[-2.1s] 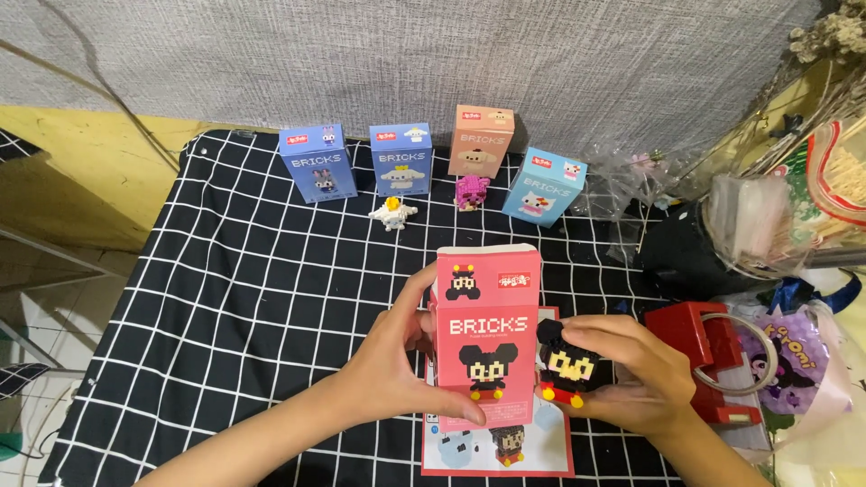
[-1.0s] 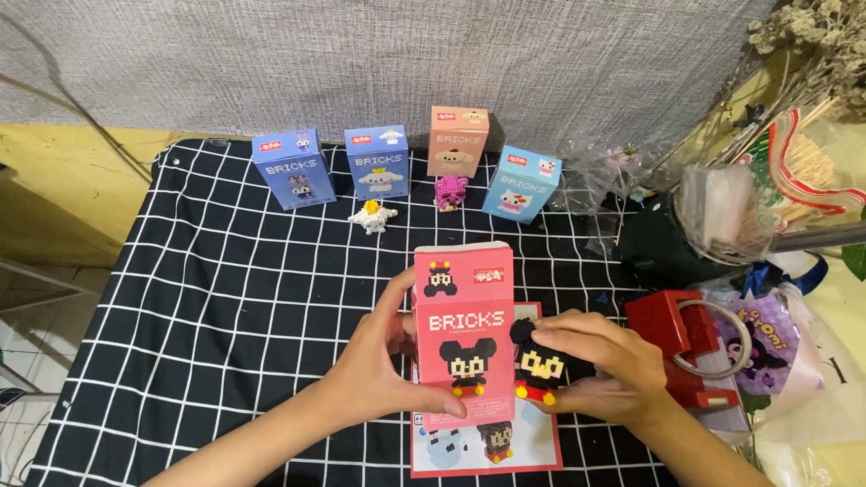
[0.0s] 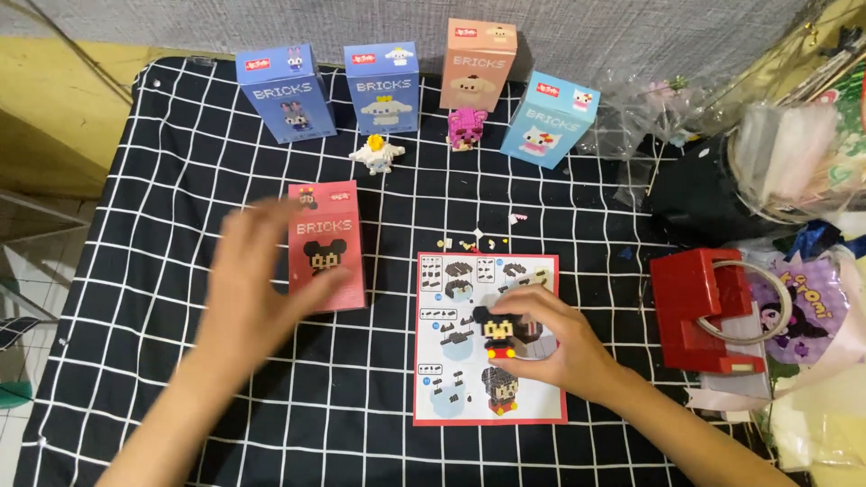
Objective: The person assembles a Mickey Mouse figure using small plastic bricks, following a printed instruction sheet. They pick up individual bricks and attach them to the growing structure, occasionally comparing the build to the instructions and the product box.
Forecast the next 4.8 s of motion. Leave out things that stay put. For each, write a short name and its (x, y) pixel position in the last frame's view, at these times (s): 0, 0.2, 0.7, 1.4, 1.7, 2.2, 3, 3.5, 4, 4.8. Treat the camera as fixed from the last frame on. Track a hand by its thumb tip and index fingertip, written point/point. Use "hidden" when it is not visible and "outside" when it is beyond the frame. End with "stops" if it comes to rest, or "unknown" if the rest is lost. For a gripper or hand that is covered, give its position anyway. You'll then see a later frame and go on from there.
Mickey Mouse brick figure: (498, 331) (486, 339) (486, 341) (487, 340) (486, 346) (486, 350) (484, 339) (481, 343) (479, 337) (455, 286)
left hand: (342, 275)/(304, 205) (461, 385)/(468, 315) (484, 371)/(479, 325) (481, 365)/(481, 323) (482, 367)/(481, 328) (474, 362)/(480, 332) (484, 365)/(479, 319) (472, 363)/(477, 327) (469, 358)/(476, 319) (457, 321)/(439, 259)
right hand: (496, 368)/(491, 312) (485, 371)/(478, 316) (488, 370)/(484, 318) (487, 369)/(483, 320) (488, 369)/(483, 326) (492, 367)/(487, 329) (486, 368)/(484, 318) (486, 367)/(485, 323) (485, 368)/(488, 304) (531, 259)/(523, 255)

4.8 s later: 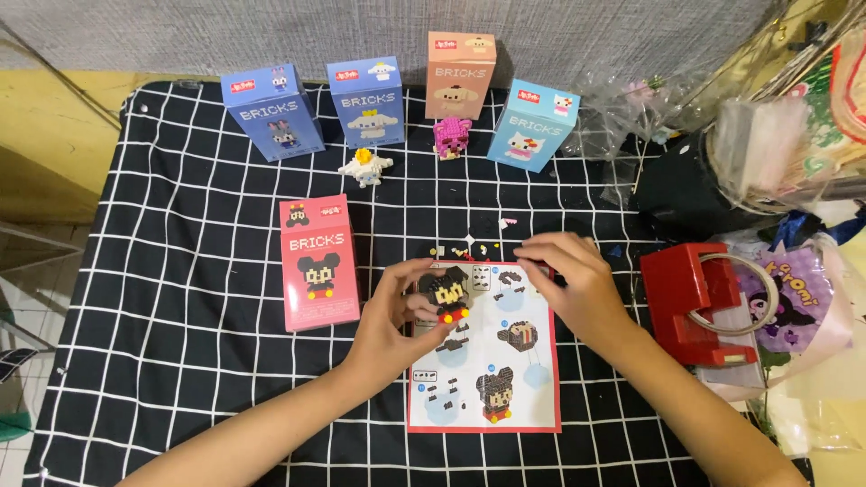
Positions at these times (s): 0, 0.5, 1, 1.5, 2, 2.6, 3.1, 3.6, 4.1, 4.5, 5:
Mickey Mouse brick figure: (448, 294) (443, 293) (444, 293) (440, 291) (438, 290) (431, 291) (430, 291) (432, 290) (431, 291) (437, 297) (432, 299)
black, red and yellow brick body section: hidden hidden hidden hidden hidden hidden hidden hidden hidden (430, 334) (399, 369)
left hand: (452, 327)/(431, 267) (454, 327)/(443, 278) (449, 324)/(447, 280) (445, 321)/(441, 275) (442, 323)/(439, 271) (444, 327)/(436, 266) (443, 325)/(435, 265) (444, 326)/(426, 253) (439, 321)/(425, 254) (451, 352)/(445, 271) (436, 313)/(445, 277)
right hand: (522, 262)/(514, 259) (495, 230)/(485, 223) (490, 236)/(487, 230) (486, 236)/(478, 236) (474, 280)/(463, 274) (447, 301)/(439, 295) (446, 297)/(443, 295) (446, 296)/(446, 301) (447, 309)/(446, 304) (482, 298)/(483, 297) (490, 306)/(491, 311)

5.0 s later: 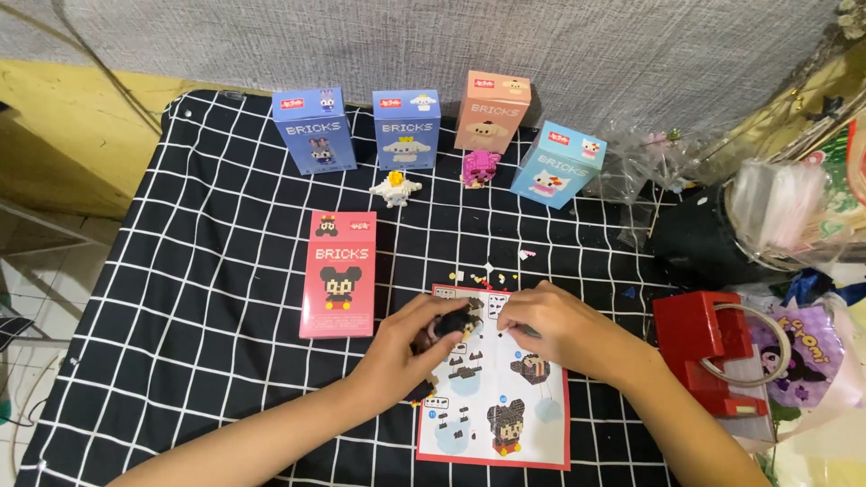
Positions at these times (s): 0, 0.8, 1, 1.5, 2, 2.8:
left hand: (457, 337)/(468, 302) (461, 341)/(459, 293) (458, 336)/(458, 290) (446, 323)/(458, 287) (447, 319)/(461, 302) (451, 333)/(463, 310)
right hand: (508, 335)/(507, 340) (489, 334)/(490, 332) (479, 328)/(480, 327) (480, 326)/(479, 320) (481, 330)/(478, 324) (483, 343)/(482, 331)

